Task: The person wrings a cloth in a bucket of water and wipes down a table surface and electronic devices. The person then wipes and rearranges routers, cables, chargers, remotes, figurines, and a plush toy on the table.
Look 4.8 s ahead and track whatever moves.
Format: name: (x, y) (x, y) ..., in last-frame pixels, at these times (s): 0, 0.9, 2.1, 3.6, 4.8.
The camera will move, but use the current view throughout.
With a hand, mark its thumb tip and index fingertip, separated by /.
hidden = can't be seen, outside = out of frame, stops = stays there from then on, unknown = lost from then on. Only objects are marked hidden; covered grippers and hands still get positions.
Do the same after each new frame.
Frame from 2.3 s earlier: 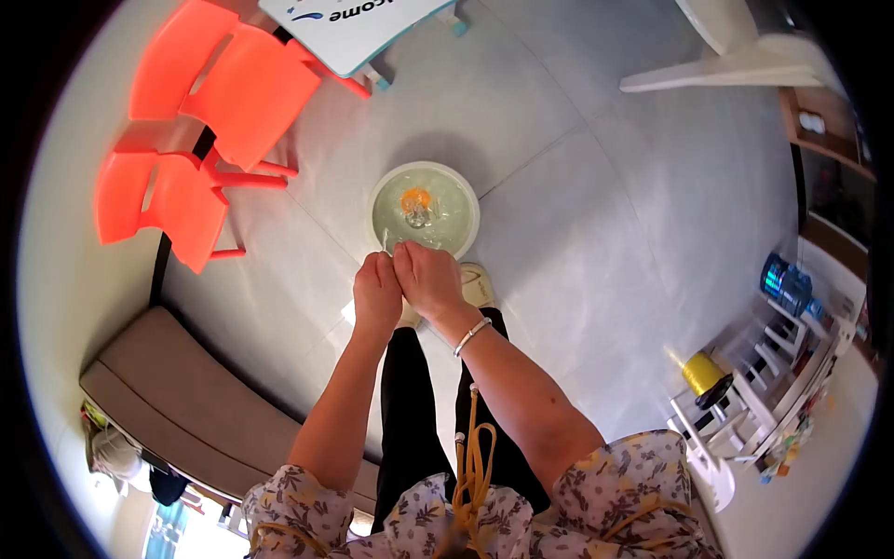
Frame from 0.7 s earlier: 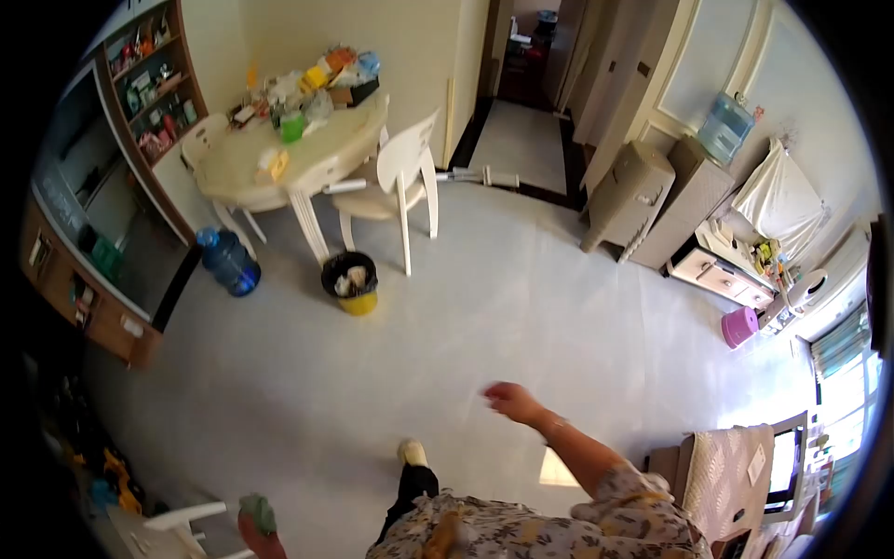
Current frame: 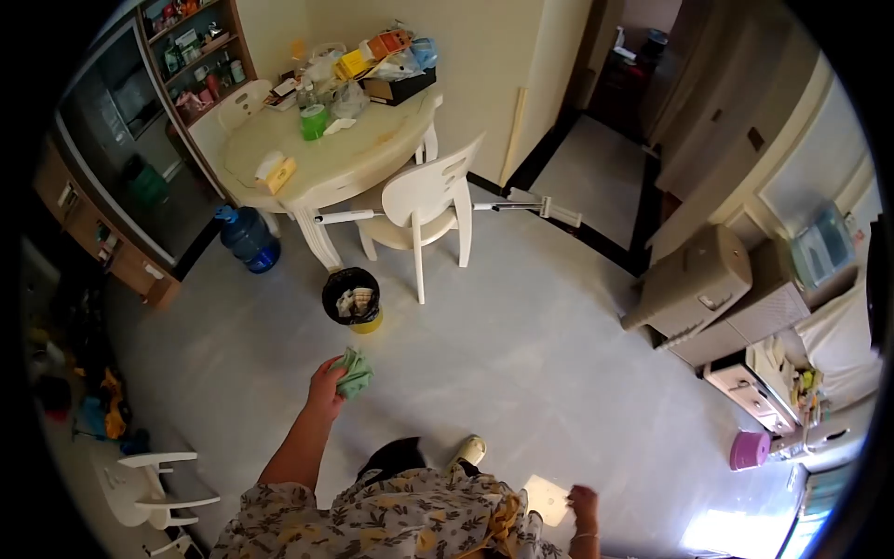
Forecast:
green cleaning cloth: (353, 372) (545, 176) (629, 143) (798, 371) (811, 429)
left hand: (344, 369)/(345, 354) (542, 168)/(539, 167) (628, 140)/(627, 140) (804, 362)/(802, 365) (815, 417)/(814, 417)
right hand: (571, 491)/(571, 487) (728, 166)/(737, 154) (698, 156)/(699, 157) (800, 381)/(802, 387) (811, 445)/(810, 444)

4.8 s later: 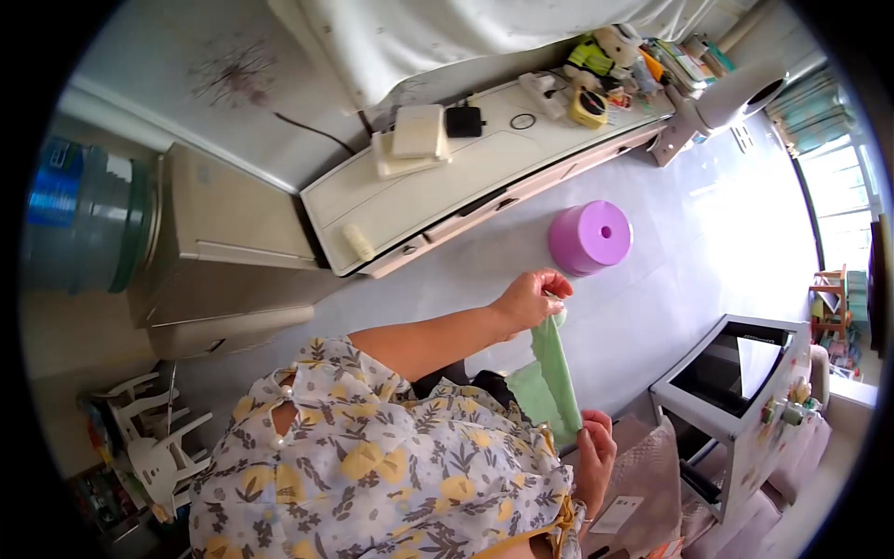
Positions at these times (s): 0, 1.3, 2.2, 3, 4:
green cleaning cloth: (548, 384) (437, 147) (437, 193) (466, 179) (381, 218)
left hand: (562, 308)/(570, 295) (389, 167)/(386, 164) (462, 176)/(442, 170) (479, 183)/(461, 179) (388, 224)/(371, 228)
right hand: (576, 430)/(574, 424) (486, 117)/(478, 114) (470, 179)/(455, 168) (487, 178)/(471, 174) (398, 214)/(381, 212)

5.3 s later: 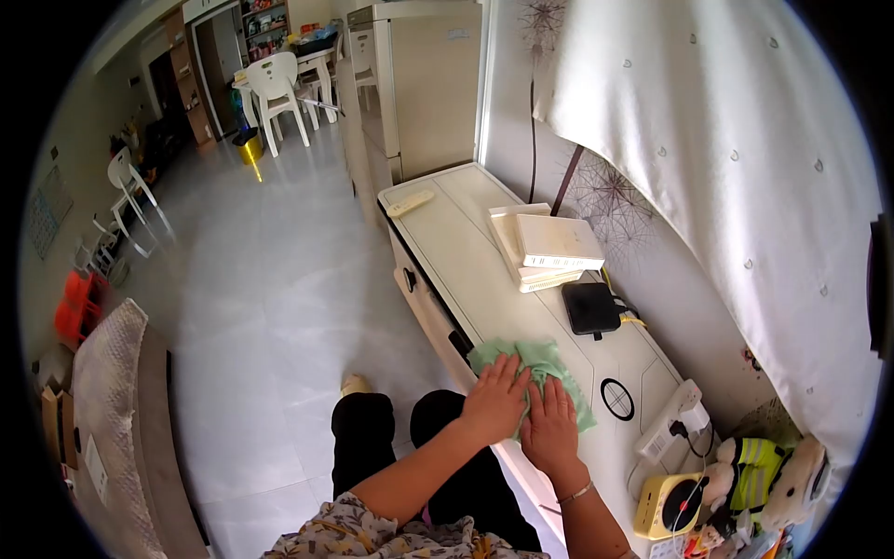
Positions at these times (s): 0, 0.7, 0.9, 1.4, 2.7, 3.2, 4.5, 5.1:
green cleaning cloth: (531, 370) (452, 269) (429, 243) (430, 223) (473, 179) (404, 199) (432, 265) (432, 260)
cream remote control: (411, 203) (411, 203) (411, 203) (411, 203) (412, 196) (375, 194) (409, 197) (409, 197)
left hand: (522, 402)/(526, 370) (446, 290)/(442, 268) (427, 262)/(424, 244) (432, 235)/(432, 224) (411, 205)/(398, 179) (377, 203)/(354, 183) (435, 280)/(425, 262) (425, 267)/(415, 260)
right hand: (528, 419)/(538, 385) (449, 305)/(449, 273) (429, 275)/(429, 247) (437, 248)/(439, 226) (478, 174)/(488, 171) (399, 191)/(401, 183) (429, 297)/(429, 267) (425, 287)/(420, 263)

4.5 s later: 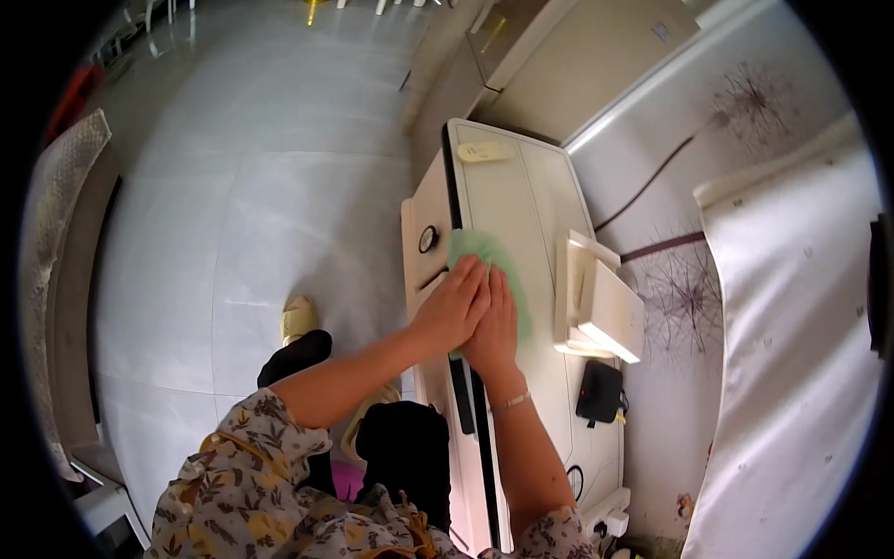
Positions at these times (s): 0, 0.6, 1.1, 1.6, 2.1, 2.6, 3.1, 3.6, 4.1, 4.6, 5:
green cleaning cloth: (489, 273) (488, 262) (553, 456) (560, 494) (549, 399) (547, 397) (547, 399) (551, 389) (544, 400) (555, 405) (619, 386)
flat white router: (612, 312) (612, 312) (612, 312) (612, 312) (620, 319) (608, 314) (621, 361) (623, 425) (614, 424) stops
left hand: (484, 297)/(481, 263) (478, 270)/(464, 243) (538, 490)/(549, 458) (546, 494)/(565, 472) (605, 345)/(635, 287) (592, 343)/(625, 284) (626, 387)/(645, 318) (597, 455)/(643, 408) (582, 347)/(596, 301) (570, 356)/(582, 301) (551, 353)/(578, 310)
right hand: (463, 307)/(482, 271) (462, 289)/(473, 257) (516, 485)/(543, 460) (534, 503)/(563, 487) (522, 421)/(544, 397) (522, 419)/(541, 395) (523, 419)/(542, 397) (523, 420)/(549, 396) (526, 413)/(543, 393) (551, 412)/(560, 397) (644, 390)/(644, 371)

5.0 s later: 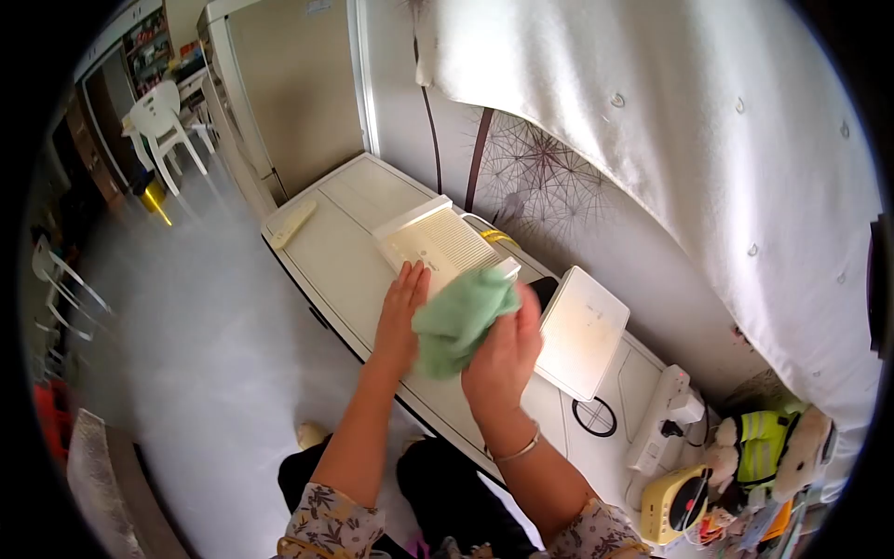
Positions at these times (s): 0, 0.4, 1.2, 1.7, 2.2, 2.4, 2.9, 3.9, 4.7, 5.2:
green cleaning cloth: (461, 319) (441, 259) (392, 240) (465, 219) (523, 265) (518, 262) (504, 248) (413, 214) (516, 298) (493, 397)
cream ribbed router with antennas: (444, 249) (439, 252) (439, 256) (431, 259) (440, 249) (435, 234) (435, 225) (415, 213) (472, 240) (491, 249)
left hand: (444, 325)/(425, 273) (448, 335)/(423, 283) (454, 326)/(394, 265) (455, 325)/(409, 268) (451, 321)/(426, 269) (438, 297)/(419, 257) (426, 258)/(403, 250) (442, 217)/(445, 229) (467, 264)/(464, 265) (474, 277)/(468, 286)
right hand: (495, 298)/(485, 278) (425, 288)/(431, 258) (389, 250)/(378, 236) (482, 228)/(480, 223) (527, 258)/(521, 254) (522, 254)/(515, 249) (510, 273)/(510, 259) (431, 239)/(435, 222) (477, 318)/(476, 298) (462, 429)/(458, 404)

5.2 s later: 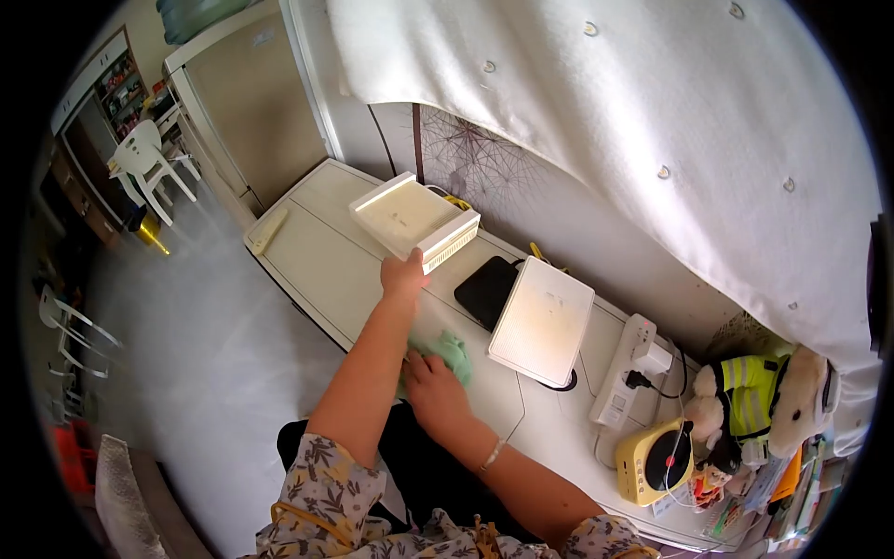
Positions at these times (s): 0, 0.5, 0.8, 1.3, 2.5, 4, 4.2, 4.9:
green cleaning cloth: (441, 356) (484, 399) (565, 405) (568, 377) (574, 341) (577, 351) (584, 357) (481, 323)
flat white router: (542, 320) (542, 320) (542, 320) (545, 317) (501, 262) (487, 270) (493, 268) (471, 268)
black set-top box: (487, 291) (487, 291) (487, 291) (487, 291) (550, 316) (534, 322) stops
left hand: (418, 251)/(417, 260) (435, 259)/(423, 273) (489, 292)/(467, 287) (522, 329)/(504, 329) (450, 243)/(453, 253) (443, 262)/(433, 269) (446, 258)/(443, 268) (408, 274)/(407, 242)
right hand: (416, 388)/(409, 365) (489, 427)/(479, 408) (578, 421)/(587, 395) (583, 387)/(581, 365) (516, 335)/(522, 319) (555, 335)/(560, 317) (560, 337)/(563, 320) (469, 324)/(474, 294)

